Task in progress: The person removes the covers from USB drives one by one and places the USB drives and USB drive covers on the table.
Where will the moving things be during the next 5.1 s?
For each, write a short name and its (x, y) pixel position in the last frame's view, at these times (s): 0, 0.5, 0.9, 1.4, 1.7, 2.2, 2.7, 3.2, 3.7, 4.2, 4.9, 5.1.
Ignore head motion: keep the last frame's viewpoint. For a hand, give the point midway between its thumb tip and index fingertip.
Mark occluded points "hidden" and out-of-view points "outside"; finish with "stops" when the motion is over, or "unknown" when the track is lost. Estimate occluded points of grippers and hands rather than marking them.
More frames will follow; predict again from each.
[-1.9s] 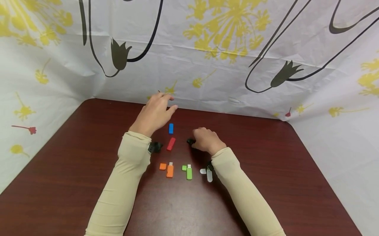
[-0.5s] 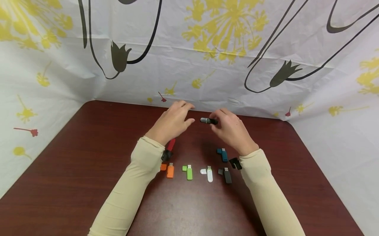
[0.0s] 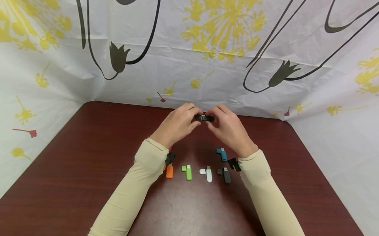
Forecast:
black USB drive: (209, 119) (209, 119) (208, 119) (209, 118) (209, 118) (213, 116) (213, 118) (211, 130) (207, 144) (207, 147) (207, 152) (207, 153)
black USB drive cover: (201, 118) (200, 118) (199, 118) (199, 118) (199, 118) (193, 114) (195, 115) (195, 116) (195, 116) (196, 117) stops
right hand: (211, 119) (210, 120) (209, 120) (210, 119) (210, 119) (216, 117) (217, 119) (217, 134) (214, 147) (211, 153) (210, 154) (212, 147)

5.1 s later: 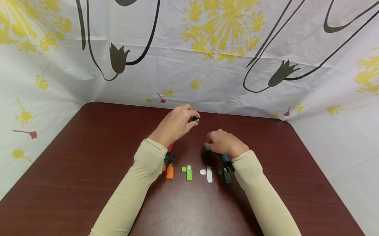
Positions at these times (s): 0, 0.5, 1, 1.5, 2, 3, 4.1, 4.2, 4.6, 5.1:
black USB drive cover: (196, 120) (196, 131) (201, 147) stops
left hand: (202, 122) (201, 134) (204, 148) (203, 149) (205, 150) (190, 120) (175, 103) (176, 104) (179, 105) (182, 106)
right hand: (212, 147) (220, 123) (225, 120) (224, 122) (223, 124) (222, 121) (177, 134) (175, 138) (174, 145) (177, 150)

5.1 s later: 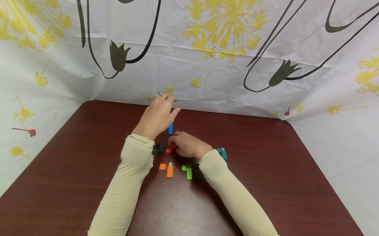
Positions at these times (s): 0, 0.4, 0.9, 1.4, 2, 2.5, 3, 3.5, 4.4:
red USB drive: (173, 148) (173, 151) (181, 139) (200, 121) (203, 116) (203, 113) stops
red USB drive cover: (168, 151) (168, 152) (175, 139) (192, 119) (193, 116) (193, 113) stops
left hand: (182, 105) (183, 106) (184, 107) (192, 114) (199, 118) (200, 115) stops
right hand: (177, 149) (178, 152) (184, 141) (202, 122) (204, 118) stops

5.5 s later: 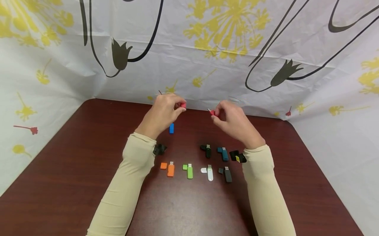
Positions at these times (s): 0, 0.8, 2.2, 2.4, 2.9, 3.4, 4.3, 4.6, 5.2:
red USB drive: (213, 113) (192, 138) hidden (191, 151) stops
red USB drive cover: (184, 106) (188, 108) (189, 110) (189, 112) (187, 116) (187, 133) (187, 145) stops
left hand: (190, 108) (194, 110) (196, 113) (195, 115) (192, 119) (190, 137) (189, 147) (190, 147) (185, 122)
right hand: (219, 117) (196, 142) (194, 151) (196, 146) (208, 122) (216, 114) (216, 116) (216, 116) (220, 114)

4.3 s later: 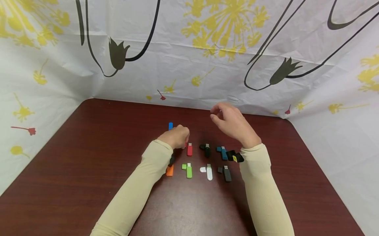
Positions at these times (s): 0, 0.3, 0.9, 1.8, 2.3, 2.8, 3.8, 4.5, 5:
blue USB drive: (171, 126) (171, 126) (171, 126) (171, 126) (171, 126) (172, 129) (192, 112) (200, 108) (199, 111)
blue USB drive cover: (170, 132) (170, 132) (170, 132) (170, 132) (170, 132) (170, 134) (185, 110) (191, 105) (189, 109)
left hand: (188, 147) (189, 147) (183, 121) (171, 103) (172, 103) (173, 103) (177, 105) (190, 105) (197, 110)
right hand: (215, 115) (215, 115) (218, 113) (202, 108) (177, 123) (175, 130) (194, 114) (201, 109) (199, 112)

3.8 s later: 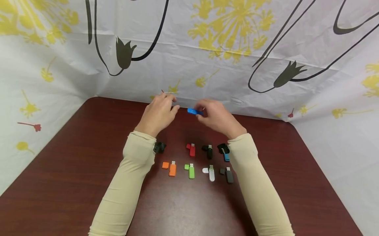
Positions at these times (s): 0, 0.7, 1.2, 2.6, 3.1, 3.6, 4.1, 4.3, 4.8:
blue USB drive: (197, 113) (204, 109) (204, 111) (216, 108) (192, 118) hidden hidden hidden (176, 151)
blue USB drive cover: (189, 111) (196, 106) (194, 109) (184, 103) (187, 105) (185, 103) (186, 104) stops
left hand: (182, 105) (194, 106) (201, 111) (191, 105) (194, 106) stops
right hand: (198, 114) (205, 110) (204, 112) (218, 109) (197, 120) (181, 140) (177, 151) (177, 151) (179, 148)

